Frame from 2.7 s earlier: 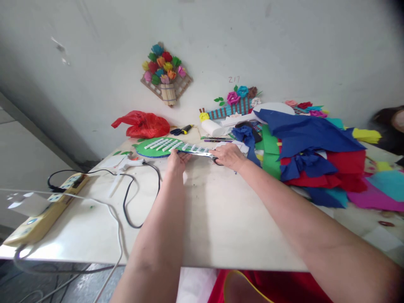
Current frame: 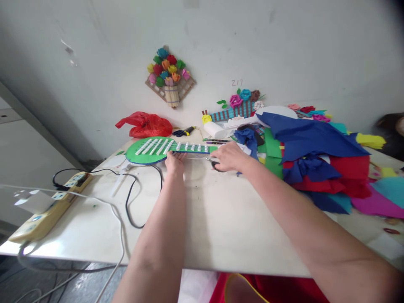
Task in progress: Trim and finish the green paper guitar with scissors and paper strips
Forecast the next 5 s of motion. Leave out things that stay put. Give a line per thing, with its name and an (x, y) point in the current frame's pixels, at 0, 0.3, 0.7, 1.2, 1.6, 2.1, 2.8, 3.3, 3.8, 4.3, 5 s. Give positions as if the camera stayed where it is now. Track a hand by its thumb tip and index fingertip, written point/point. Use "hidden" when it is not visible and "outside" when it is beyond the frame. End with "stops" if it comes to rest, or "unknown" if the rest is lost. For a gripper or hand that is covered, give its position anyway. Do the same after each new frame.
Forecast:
green paper guitar: (169, 149) (171, 146) (174, 147) (176, 146) stops
left hand: (171, 151)/(172, 148) (173, 150)/(173, 147) (177, 150)/(178, 147) (180, 149)/(182, 147) (181, 149)/(183, 147) (183, 149)/(184, 147) (183, 149)/(185, 147) (171, 147)/(186, 146) (175, 148)/(187, 147) stops

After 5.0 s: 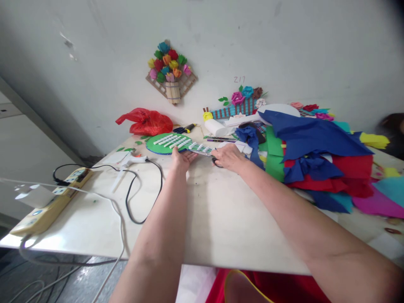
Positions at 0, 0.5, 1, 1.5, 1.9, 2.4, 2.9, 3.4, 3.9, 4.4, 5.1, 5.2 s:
black-handled scissors: (210, 156) (209, 156) (210, 156) (207, 157) (205, 156) (208, 159) (205, 162) (205, 163) (210, 163) (212, 163) (217, 163) (218, 163)
left hand: (177, 146)/(186, 145) (176, 146)/(185, 144) (176, 145)/(183, 144) (175, 146)/(182, 144) (174, 145)/(181, 144) (169, 142)/(182, 138) (168, 142)/(181, 138) (171, 143)/(180, 140) (171, 145)/(178, 144) (173, 143)/(184, 142) stops
right hand: (213, 161)/(215, 158) (213, 159)/(213, 154) (215, 158)/(213, 153) (213, 157)/(211, 157) (212, 157)/(209, 157) (213, 163)/(212, 158) (203, 169)/(207, 164) (202, 169)/(206, 168) (209, 162)/(210, 167) (213, 161)/(212, 167) (217, 165)/(215, 168) (218, 167)/(217, 169)

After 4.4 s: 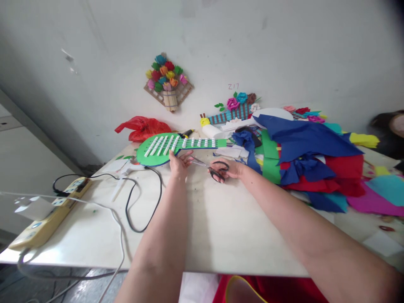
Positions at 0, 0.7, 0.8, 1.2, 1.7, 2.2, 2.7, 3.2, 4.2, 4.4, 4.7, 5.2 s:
green paper guitar: (176, 146) (176, 146) (175, 145) (174, 146) (177, 146) (184, 145) (183, 142) (182, 140) (182, 138) (180, 138) (179, 137) (172, 139)
black-handled scissors: (210, 168) (215, 168) (217, 168) (220, 165) (216, 165) stops
left hand: (171, 150)/(182, 149) (170, 150)/(182, 148) (170, 150)/(181, 148) (169, 151)/(179, 148) (169, 150)/(180, 147) (174, 148)/(187, 149) (188, 155)/(188, 154) (192, 155)/(192, 150) (190, 156)/(191, 151) (187, 155)/(189, 150) (182, 150)/(188, 150) (178, 147)/(189, 145)
right hand: (211, 166)/(211, 172) (215, 170)/(214, 173) (216, 172)/(215, 174) (219, 175)/(223, 173) (222, 167)/(219, 164) (221, 154)/(218, 159) (213, 157)/(212, 160) (212, 157)/(208, 158) (211, 156)/(207, 157) (210, 157)/(206, 158) (208, 157)/(204, 157) (203, 160)/(200, 164)

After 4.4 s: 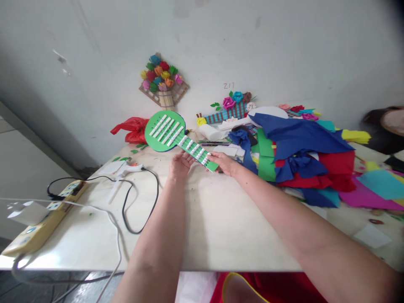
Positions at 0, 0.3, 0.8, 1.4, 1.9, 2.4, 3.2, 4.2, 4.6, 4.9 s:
green paper guitar: (176, 138) (175, 138) (168, 139) (164, 139) (162, 140) (167, 140) (162, 150) (166, 149) (165, 144) (161, 149)
black-handled scissors: (211, 164) (211, 164) (211, 164) (211, 164) (211, 165) (218, 164) (209, 160) (210, 159) (215, 157) (212, 155)
left hand: (183, 155)/(185, 150) (179, 150)/(184, 150) (175, 148)/(185, 145) (169, 151)/(181, 148) (165, 153)/(180, 149) (167, 152)/(182, 151) (165, 155)/(178, 152) (169, 150)/(180, 149) (177, 149)/(180, 147) (174, 150)/(176, 150)
right hand: (206, 156)/(203, 157) (204, 157)/(200, 157) (199, 160)/(196, 164) (215, 158)/(213, 156) (219, 165)/(217, 165) (221, 168)/(218, 164) (208, 168)/(210, 160) (205, 162)/(207, 157) (210, 159)/(211, 155) (209, 162)/(211, 156)

